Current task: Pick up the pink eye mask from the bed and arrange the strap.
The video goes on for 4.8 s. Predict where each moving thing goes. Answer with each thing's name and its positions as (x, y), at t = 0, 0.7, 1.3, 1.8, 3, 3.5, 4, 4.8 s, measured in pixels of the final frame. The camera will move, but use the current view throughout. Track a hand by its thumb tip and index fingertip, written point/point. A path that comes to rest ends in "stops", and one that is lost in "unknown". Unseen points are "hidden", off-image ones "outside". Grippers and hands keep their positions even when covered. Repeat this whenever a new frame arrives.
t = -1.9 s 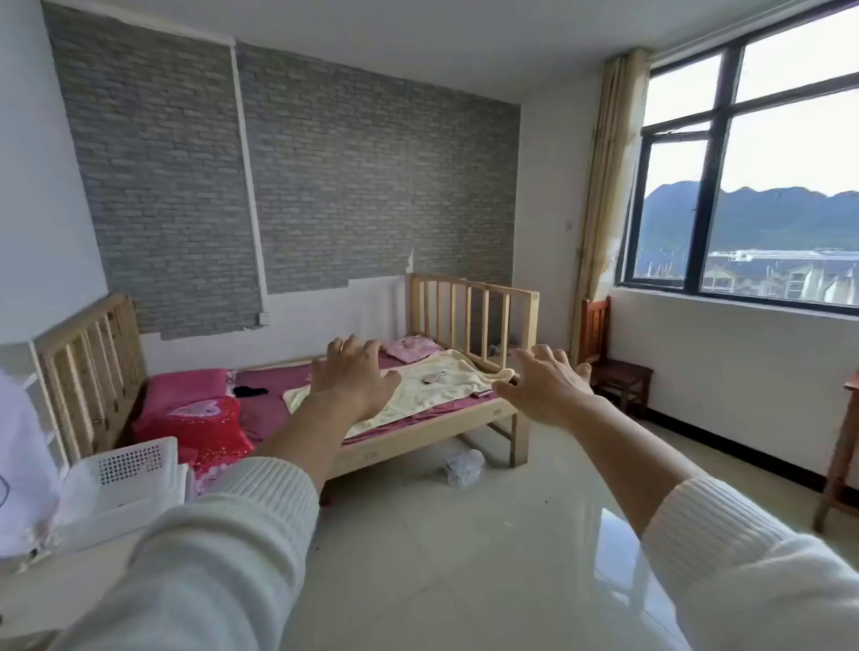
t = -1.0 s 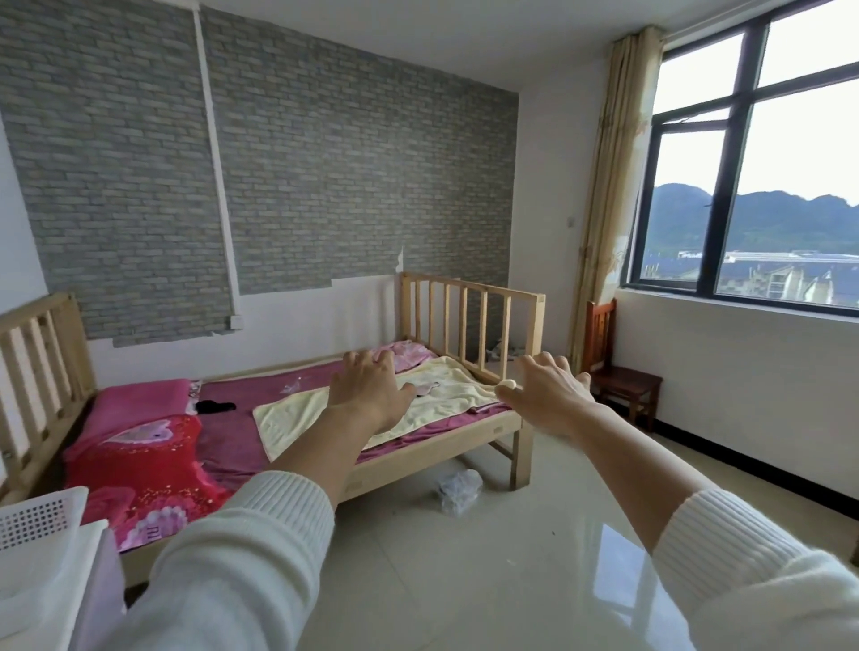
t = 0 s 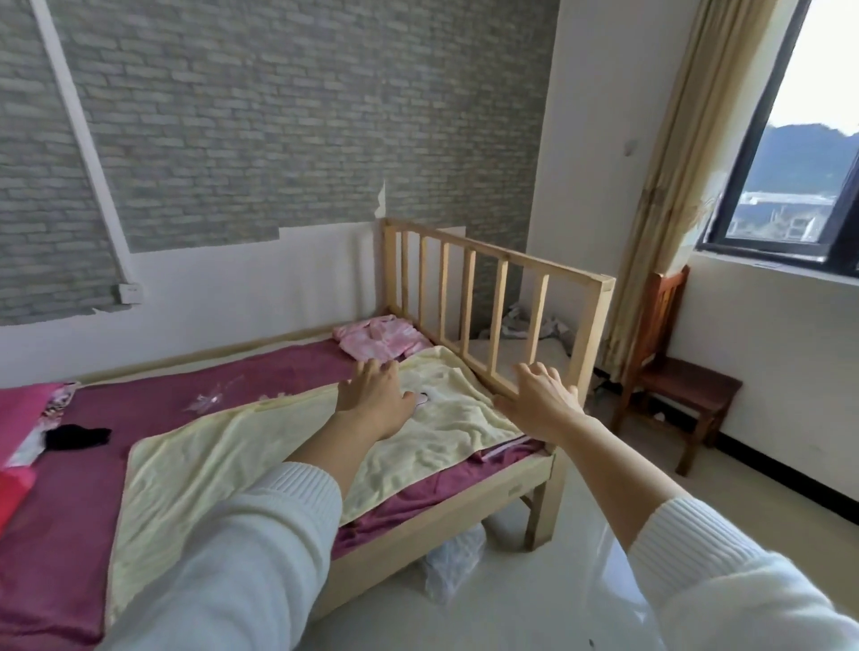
pink eye mask: (420, 399) (420, 399) (420, 399) (404, 405) (381, 309) (369, 310) (379, 307) (376, 316)
left hand: (414, 391)/(393, 368) (417, 340)/(408, 338) (395, 407)/(389, 410) (399, 405)/(396, 407) (380, 309)/(375, 308) (364, 319)/(359, 319) (377, 313)/(371, 313) (374, 321)/(370, 315)
right hand: (490, 395)/(510, 368) (454, 345)/(462, 339) (421, 396)/(423, 391) (415, 393)/(407, 392) (396, 321)/(400, 319) (410, 298)/(416, 297) (395, 296)/(393, 296) (385, 309)/(379, 313)

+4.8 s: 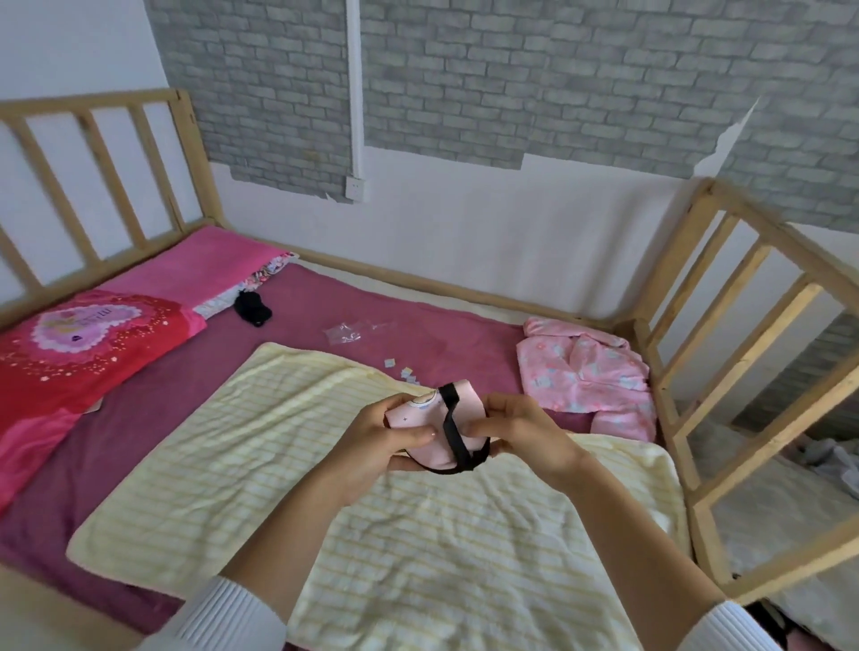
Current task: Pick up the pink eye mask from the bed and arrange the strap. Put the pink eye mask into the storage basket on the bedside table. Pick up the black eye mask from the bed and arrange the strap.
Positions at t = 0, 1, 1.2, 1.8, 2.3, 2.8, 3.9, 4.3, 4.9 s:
pink eye mask: (442, 428) outside outside outside outside outside stops
left hand: (432, 435)/(437, 415) outside outside outside outside outside (76, 347)/(84, 329) (172, 330)/(173, 320) (212, 362)/(214, 351)
right hand: (464, 430)/(455, 423) outside outside outside outside outside (135, 337)/(149, 339) (216, 316)/(225, 318) (254, 324)/(264, 310)

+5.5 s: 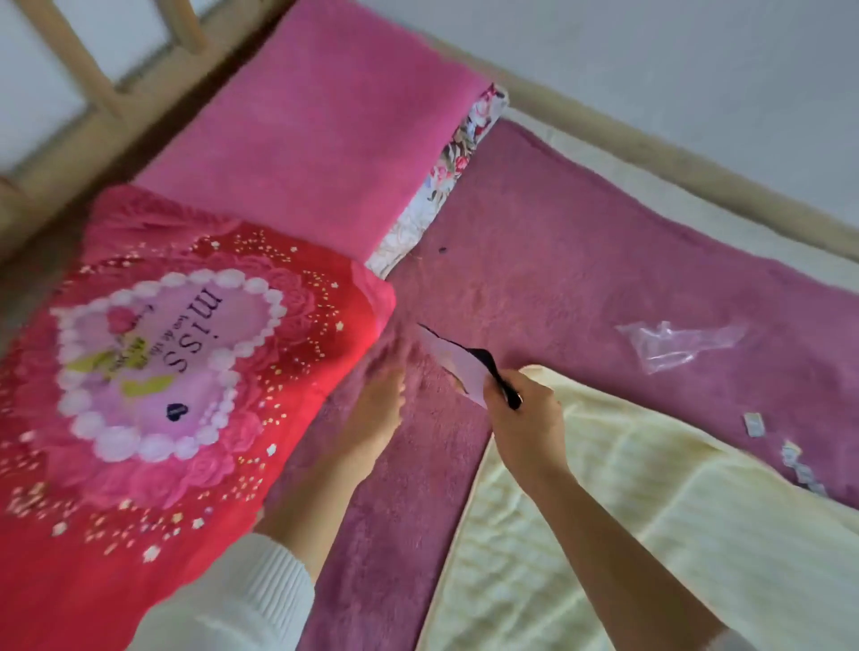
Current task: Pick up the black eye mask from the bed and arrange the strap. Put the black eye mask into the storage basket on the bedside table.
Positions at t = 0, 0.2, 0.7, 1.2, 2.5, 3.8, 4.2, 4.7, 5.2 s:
black eye mask with lavender front: (467, 369) (465, 530) hidden hidden hidden hidden hidden hidden hidden
left hand: (404, 365)/(415, 370) (405, 424)/(426, 438) outside unknown
right hand: (491, 381)/(496, 411) (481, 510)/(509, 553) unknown

